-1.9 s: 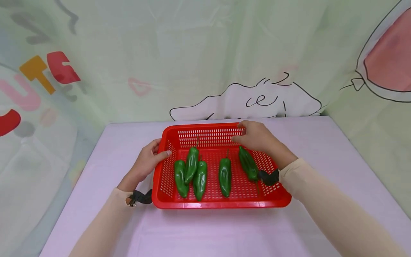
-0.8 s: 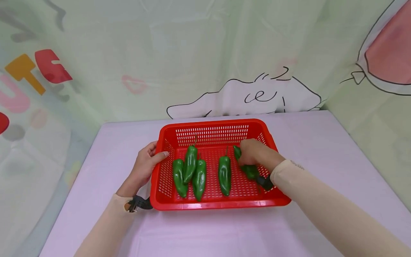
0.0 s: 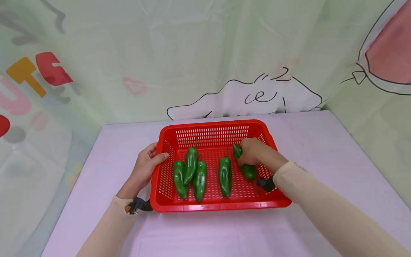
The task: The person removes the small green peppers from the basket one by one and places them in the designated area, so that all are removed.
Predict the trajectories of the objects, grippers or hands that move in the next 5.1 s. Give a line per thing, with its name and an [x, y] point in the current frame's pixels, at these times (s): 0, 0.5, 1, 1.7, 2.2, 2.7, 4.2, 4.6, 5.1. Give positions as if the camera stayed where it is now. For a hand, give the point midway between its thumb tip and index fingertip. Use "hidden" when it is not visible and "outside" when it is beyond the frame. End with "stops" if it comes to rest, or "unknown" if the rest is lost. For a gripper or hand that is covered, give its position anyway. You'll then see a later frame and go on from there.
green pepper: [245, 163] [245, 159] [247, 153] [260, 142] [270, 136] [280, 135] [285, 140] [283, 143] [282, 145]
right hand: [250, 161] [249, 156] [251, 148] [263, 136] [272, 129] [284, 127] [291, 133] [289, 137] [288, 139]

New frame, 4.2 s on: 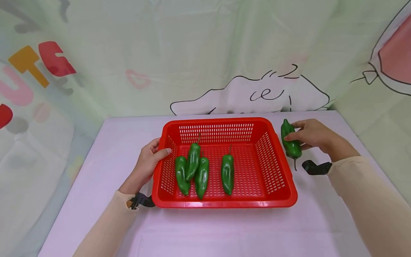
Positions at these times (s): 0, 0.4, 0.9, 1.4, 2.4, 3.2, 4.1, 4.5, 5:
green pepper: [291, 140] [288, 143] [287, 145] [286, 147] stops
right hand: [298, 133] [295, 137] [294, 139] [292, 141] [294, 134] [266, 115] [239, 146] [236, 158] [235, 162]

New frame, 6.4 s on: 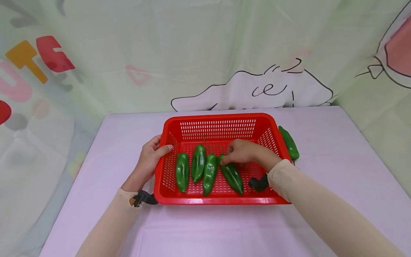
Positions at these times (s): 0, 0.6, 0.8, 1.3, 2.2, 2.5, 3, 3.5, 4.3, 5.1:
green pepper: [231, 174] [236, 169] [236, 167] [241, 158] [257, 148] [263, 146] [274, 143] [287, 140] [301, 136] [305, 138]
right hand: [236, 161] [237, 160] [238, 158] [242, 148] [257, 136] [263, 134] [275, 130] [287, 126] [305, 123] [310, 126]

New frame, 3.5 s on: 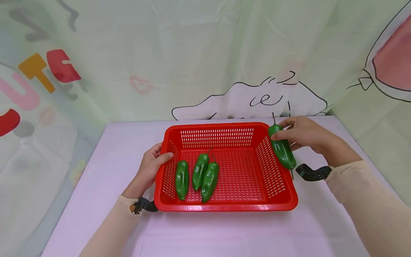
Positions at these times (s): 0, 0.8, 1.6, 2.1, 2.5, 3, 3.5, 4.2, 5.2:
green pepper: [283, 147] [296, 144] [299, 146] [301, 148] [301, 150] [299, 153] [296, 154] stops
right hand: [283, 134] [300, 131] [305, 134] [309, 137] [308, 140] [306, 143] [304, 145] [303, 145] [303, 140]

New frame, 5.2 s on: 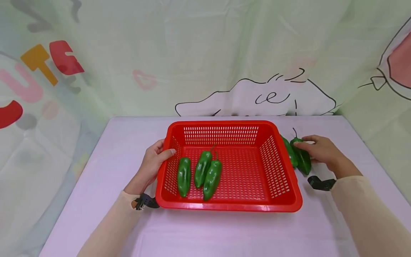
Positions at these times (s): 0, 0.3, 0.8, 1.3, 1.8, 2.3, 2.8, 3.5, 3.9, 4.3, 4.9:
right hand: [310, 141] [313, 132] [296, 115] [268, 120] [246, 132] [233, 146] [226, 157] [223, 164] [223, 167] [223, 166] [220, 160]

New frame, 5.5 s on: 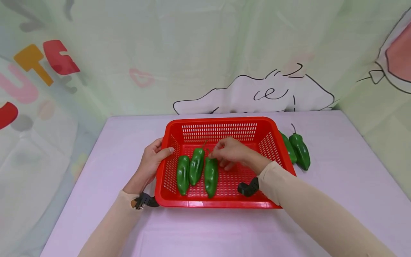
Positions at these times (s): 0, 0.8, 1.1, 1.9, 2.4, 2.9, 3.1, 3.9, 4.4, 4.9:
green pepper: [211, 177] [212, 177] [212, 176] [219, 164] [226, 158] [236, 151] [239, 149] [259, 143] [274, 140] [286, 137]
right hand: [222, 155] [220, 161] [220, 160] [225, 147] [234, 139] [244, 134] [248, 132] [266, 125] [282, 121] [294, 118]

